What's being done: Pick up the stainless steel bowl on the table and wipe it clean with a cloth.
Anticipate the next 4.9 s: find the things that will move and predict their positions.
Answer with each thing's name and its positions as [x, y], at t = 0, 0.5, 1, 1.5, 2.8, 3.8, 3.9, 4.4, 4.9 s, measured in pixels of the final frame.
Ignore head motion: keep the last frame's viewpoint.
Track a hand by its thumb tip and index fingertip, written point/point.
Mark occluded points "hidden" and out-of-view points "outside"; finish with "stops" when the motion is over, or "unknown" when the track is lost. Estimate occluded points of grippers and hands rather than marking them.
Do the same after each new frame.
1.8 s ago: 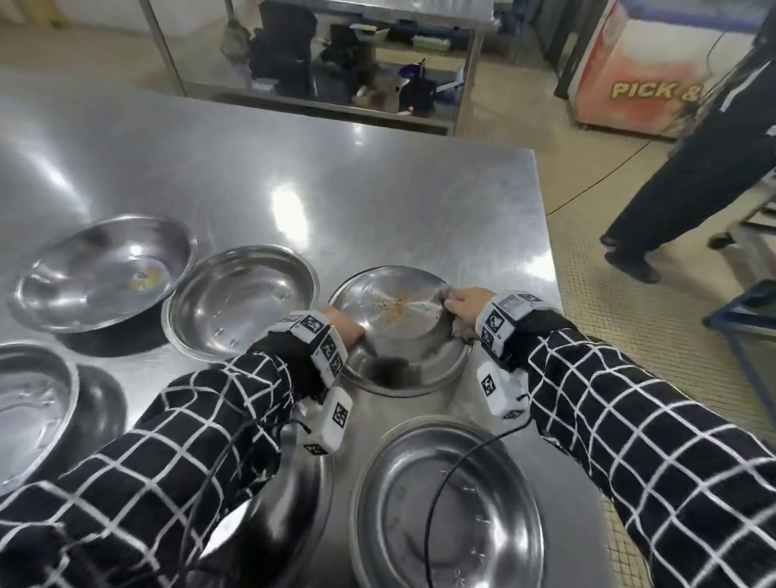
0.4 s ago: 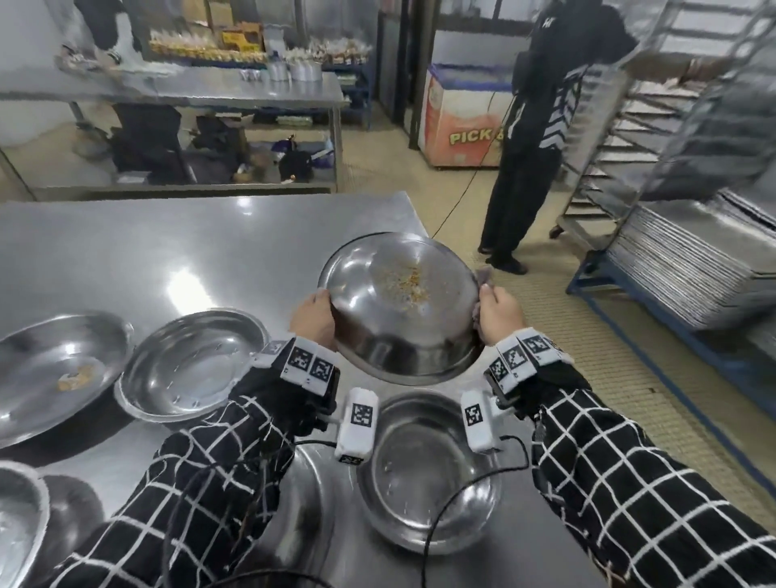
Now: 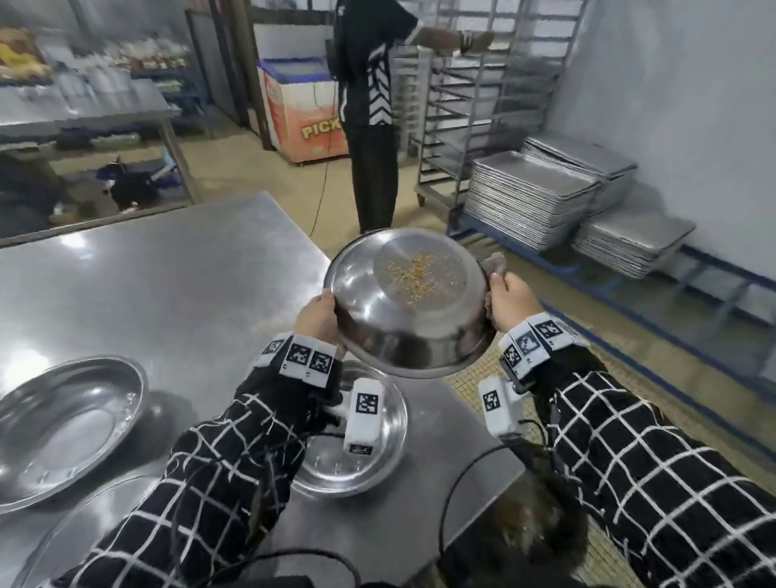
stainless steel bowl with sticker: [409, 302] [524, 306] [513, 309] [526, 323] [567, 290] [582, 323] [565, 324] [587, 307] [575, 318]
small gray-brown cloth: [493, 269] [607, 290] [554, 274] [568, 298] [593, 296] [583, 281] [594, 296] [594, 262] [627, 299]
right hand: [496, 272]/[488, 289] [616, 289]/[609, 298] [566, 285]/[552, 273] [575, 289]/[559, 286] [589, 329]/[583, 298] [595, 287]/[578, 281] [600, 299]/[586, 296] [599, 277]/[587, 266] [627, 293]/[610, 297]

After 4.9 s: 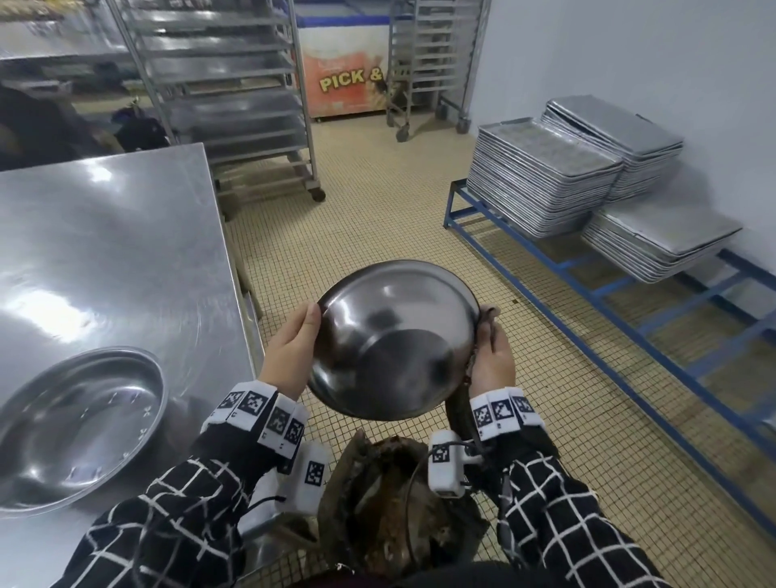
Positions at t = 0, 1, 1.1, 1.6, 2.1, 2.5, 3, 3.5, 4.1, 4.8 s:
stainless steel bowl with sticker: [395, 339] [374, 337] [372, 335] [369, 328] [392, 333] [392, 365] [380, 360] [380, 337] [362, 339] [381, 333]
small gray-brown cloth: [487, 321] [443, 300] [437, 304] [415, 266] [475, 340] [435, 323] [417, 291] [404, 277] [415, 302] [459, 338]
left hand: [320, 304]/[338, 315] [314, 288]/[334, 308] [312, 285]/[333, 307] [325, 279]/[347, 310] [312, 295]/[332, 306] [362, 306]/[372, 316] [341, 286]/[360, 305] [339, 280]/[358, 302] [314, 286]/[332, 312] [301, 295]/[322, 315]
right hand: [486, 314]/[470, 315] [441, 309]/[442, 303] [442, 312]/[444, 304] [417, 285]/[414, 268] [479, 319]/[465, 318] [430, 291]/[430, 304] [436, 301]/[433, 280] [392, 308]/[402, 277] [424, 303]/[414, 298] [471, 326]/[466, 317]

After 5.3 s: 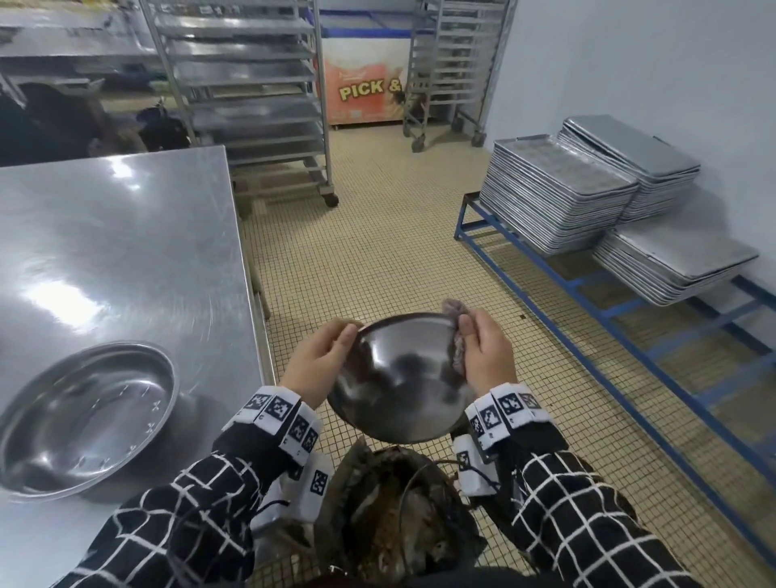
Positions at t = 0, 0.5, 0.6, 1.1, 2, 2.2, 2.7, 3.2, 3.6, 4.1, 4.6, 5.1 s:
stainless steel bowl with sticker: [403, 376] [411, 379] [410, 376] [391, 354] [406, 300] [404, 295] [377, 293] [412, 311] [410, 289] [412, 297] [403, 279] [410, 304]
small gray-brown cloth: [456, 332] [404, 307] [425, 303] [439, 312] [485, 375] [479, 364] [466, 340] [414, 284] [388, 327] [471, 274] [405, 351] [430, 355]
left hand: [351, 329]/[364, 333] [369, 311]/[385, 330] [368, 309]/[382, 337] [346, 300]/[363, 326] [351, 309]/[340, 286] [349, 308]/[359, 318] [332, 285]/[341, 295] [367, 278]/[373, 302] [354, 261]/[367, 282] [364, 273]/[374, 297] [353, 277]/[359, 273] [364, 301]/[365, 291]
right hand: [463, 316]/[456, 328] [405, 330]/[407, 314] [428, 326]/[429, 308] [434, 323]/[433, 303] [470, 338]/[465, 331] [469, 330]/[467, 334] [470, 328]/[460, 331] [421, 298]/[411, 274] [384, 351]/[366, 330] [453, 276]/[471, 271] [404, 350]/[401, 345] [420, 369]/[415, 343]

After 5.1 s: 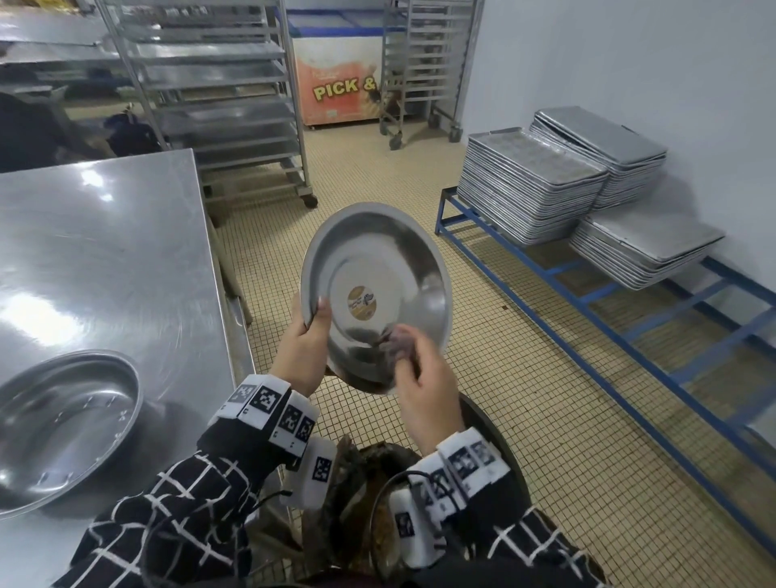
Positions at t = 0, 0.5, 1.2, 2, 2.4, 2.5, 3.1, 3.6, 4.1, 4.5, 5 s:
stainless steel bowl with sticker: [375, 296] [391, 288] [370, 280] [326, 271] [294, 281] [305, 281] [306, 283] [315, 280] [303, 264] [277, 268] [302, 284]
small gray-brown cloth: [395, 346] [432, 318] [456, 300] [417, 345] [358, 329] [289, 337] [307, 348] [426, 311] [414, 310] [377, 352] [297, 339]
left hand: [327, 295]/[330, 286] [336, 299]/[343, 287] [306, 288]/[317, 285] [291, 315]/[286, 315] [253, 309]/[264, 303] [255, 308]/[270, 305] [253, 307]/[276, 317] [241, 301]/[262, 308] [289, 339]/[276, 319] [254, 338]/[260, 338] [251, 325]/[262, 341]
right hand: [386, 360]/[381, 334] [398, 355]/[403, 317] [444, 299]/[459, 280] [423, 312]/[410, 321] [330, 331]/[329, 317] [275, 363]/[280, 339] [286, 395]/[294, 347] [414, 303]/[410, 301] [391, 299]/[392, 305] [383, 325]/[375, 336] [275, 384]/[284, 343]

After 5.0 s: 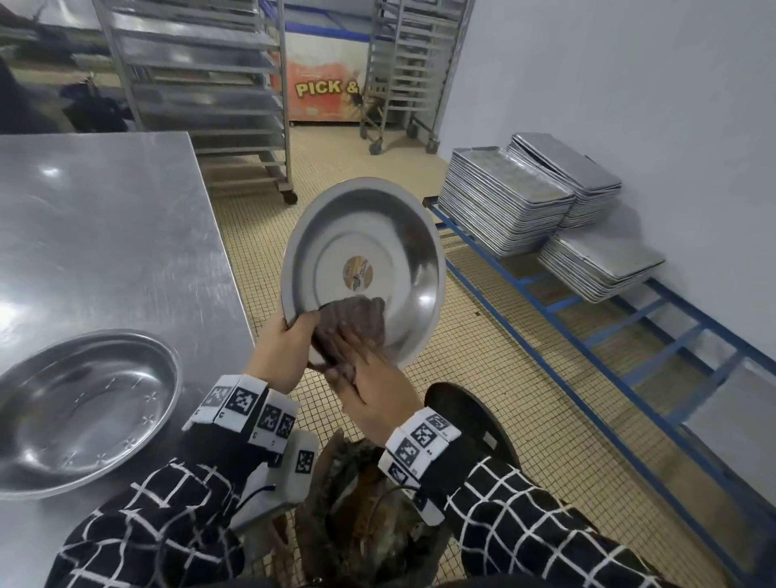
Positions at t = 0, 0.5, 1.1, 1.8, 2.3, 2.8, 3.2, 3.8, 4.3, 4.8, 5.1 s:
stainless steel bowl with sticker: [363, 274] [349, 268] [370, 319] [340, 267] [357, 298] [344, 278] [339, 287] [355, 294] [319, 277] [336, 297] [332, 288]
small gray-brown cloth: [349, 325] [353, 332] [455, 287] [439, 310] [348, 339] [355, 335] [422, 298] [450, 308] [427, 299] [365, 329] [382, 312]
left hand: [312, 309]/[323, 324] [303, 290]/[307, 285] [313, 313]/[320, 328] [312, 312]/[314, 309] [302, 290]/[316, 296] [289, 283]/[299, 282] [277, 285]/[293, 293] [316, 315]/[295, 286] [277, 302]/[279, 289] [280, 290]/[294, 285] [273, 286]/[289, 284]
right hand: [333, 365]/[333, 329] [338, 376]/[337, 348] [438, 293]/[442, 292] [436, 298]/[424, 307] [332, 377]/[330, 349] [341, 373]/[339, 356] [417, 325]/[417, 300] [429, 306]/[432, 301] [422, 303]/[413, 303] [356, 363]/[356, 328] [359, 347]/[356, 329]

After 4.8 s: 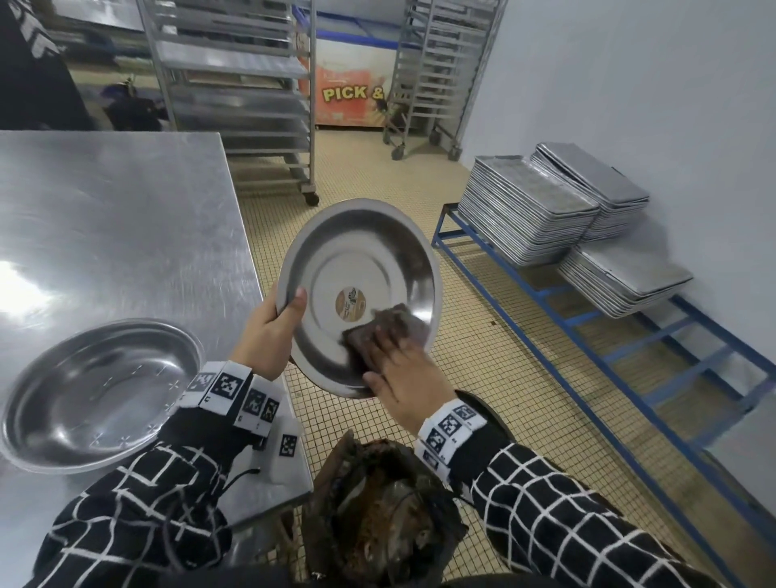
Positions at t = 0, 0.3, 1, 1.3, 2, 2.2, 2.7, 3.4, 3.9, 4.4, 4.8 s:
stainless steel bowl with sticker: [358, 297] [354, 288] [371, 317] [379, 332] [370, 306] [376, 293] [372, 307] [393, 308] [398, 280] [379, 285] [393, 269]
small gray-brown cloth: [383, 331] [401, 314] [451, 282] [462, 293] [456, 308] [454, 325] [468, 311] [492, 309] [480, 323] [467, 317] [476, 313]
left hand: [304, 287]/[318, 283] [298, 284]/[312, 283] [311, 299]/[326, 310] [321, 301]/[327, 317] [305, 294]/[317, 296] [323, 300]/[334, 300] [297, 286]/[329, 301] [322, 283]/[348, 291] [364, 307]/[376, 327] [318, 282]/[340, 286] [352, 290]/[371, 303]
right hand: [374, 364]/[373, 329] [377, 348]/[374, 330] [444, 298]/[441, 289] [447, 290]/[451, 302] [441, 299]/[444, 311] [446, 310]/[449, 320] [456, 296]/[452, 306] [483, 293]/[478, 305] [471, 302]/[472, 311] [463, 294]/[459, 302] [465, 295]/[469, 298]

